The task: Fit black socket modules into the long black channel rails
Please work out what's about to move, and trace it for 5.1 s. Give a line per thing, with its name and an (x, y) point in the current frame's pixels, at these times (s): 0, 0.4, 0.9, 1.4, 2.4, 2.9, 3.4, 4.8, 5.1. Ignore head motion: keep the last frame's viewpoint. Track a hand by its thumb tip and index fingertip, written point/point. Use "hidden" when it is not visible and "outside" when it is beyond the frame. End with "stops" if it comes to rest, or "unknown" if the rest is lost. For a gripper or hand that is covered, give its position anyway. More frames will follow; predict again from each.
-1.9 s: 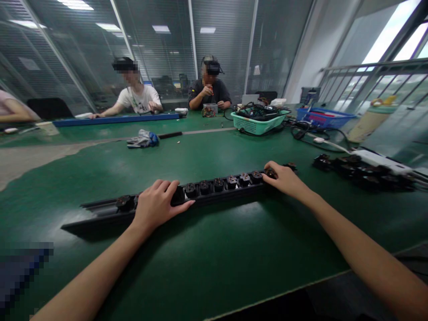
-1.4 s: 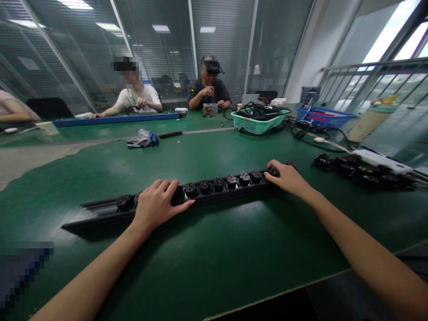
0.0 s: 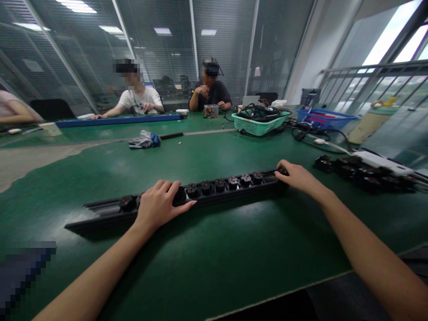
black socket module: (283, 171) (287, 170) (293, 168) (289, 170) (288, 164) (293, 165) stops
black socket module: (257, 177) (257, 177) (257, 177) (257, 177) (257, 177) (259, 177) (260, 176) (268, 174) (269, 174)
right hand: (276, 173)/(277, 171) (280, 173)/(282, 170) (286, 171)/(288, 170) (281, 174)/(284, 172) (283, 161)/(283, 161) (253, 180)/(254, 175) (253, 179)/(254, 175) (263, 176)/(263, 172) (262, 176)/(263, 173)

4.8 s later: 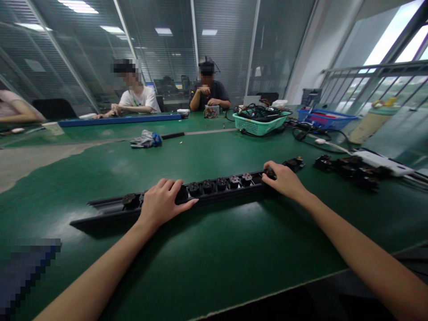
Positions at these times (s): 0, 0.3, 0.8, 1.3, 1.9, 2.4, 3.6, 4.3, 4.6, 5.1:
black socket module: (269, 173) (270, 173) (271, 173) (272, 172) (276, 172) (281, 171) (291, 167) (306, 168) (306, 169) (305, 172)
right hand: (264, 175)/(264, 171) (263, 175)/(264, 172) (264, 175)/(264, 173) (265, 175)/(266, 173) (269, 174)/(270, 173) (273, 173)/(275, 171) (284, 171)/(284, 169) (297, 171)/(307, 167) (300, 158)/(309, 157) (241, 183)/(242, 179)

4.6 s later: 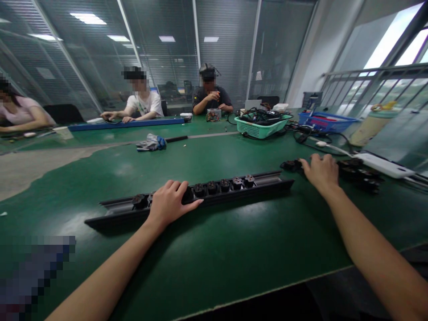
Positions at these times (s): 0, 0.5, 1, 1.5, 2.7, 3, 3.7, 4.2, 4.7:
black socket module: (249, 182) (249, 180) (252, 181) (253, 180) (259, 179) (259, 180) (263, 178) stops
right hand: (301, 160)/(310, 160) (244, 184)/(245, 180) (245, 183)/(246, 179) (246, 182)/(246, 179) (250, 182)/(251, 180) (250, 183)/(251, 180) (254, 180)/(255, 178) stops

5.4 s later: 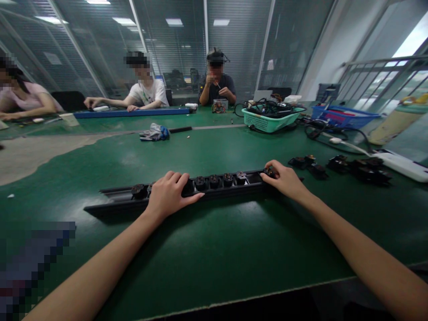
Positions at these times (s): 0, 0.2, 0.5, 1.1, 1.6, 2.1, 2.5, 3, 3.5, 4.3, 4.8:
black socket module: (271, 172) (273, 172) (274, 171) (279, 170) (285, 169) (286, 168) (288, 168) (293, 167) (297, 166) (306, 167) (320, 167)
right hand: (262, 175)/(265, 171) (264, 174)/(267, 171) (266, 174)/(268, 170) (270, 173)/(272, 170) (275, 173)/(278, 170) (277, 172)/(281, 170) (279, 171)/(284, 170) (284, 170)/(289, 169) (290, 169)/(294, 167) (297, 170)/(302, 167) (311, 166)/(321, 162)

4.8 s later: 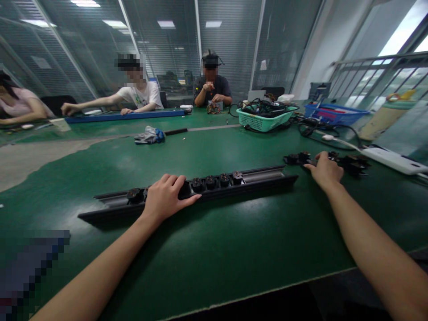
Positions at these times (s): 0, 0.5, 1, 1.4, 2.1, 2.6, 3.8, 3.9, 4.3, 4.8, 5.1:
black socket module: (237, 177) (237, 177) (240, 176) (243, 176) (247, 176) (248, 175) (251, 176) (251, 176) (254, 174) stops
right hand: (305, 163)/(315, 159) (256, 169)/(256, 166) (235, 181)/(235, 176) (237, 179)/(237, 175) (237, 180)/(241, 175) (239, 179)/(243, 175) (244, 178)/(246, 175) (244, 177)/(246, 175) (247, 176)/(251, 175) (244, 176)/(251, 175) (248, 173)/(255, 174)

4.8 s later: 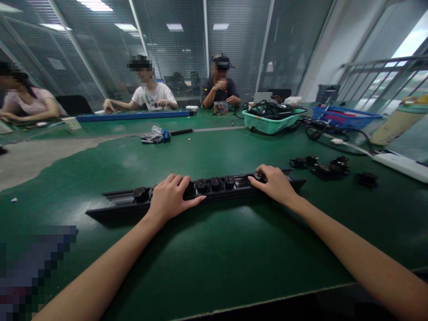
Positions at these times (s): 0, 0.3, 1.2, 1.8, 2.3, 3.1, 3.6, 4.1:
black socket module: (260, 177) (263, 176) (261, 175) (262, 175) (268, 174) (277, 172) (280, 172) (285, 170)
right hand: (250, 178)/(257, 178) (254, 176)/(261, 177) (254, 175)/(260, 176) (256, 176)/(261, 176) (260, 175)/(265, 176) (269, 174)/(274, 174) (273, 174)/(279, 172) (276, 173)/(282, 171)

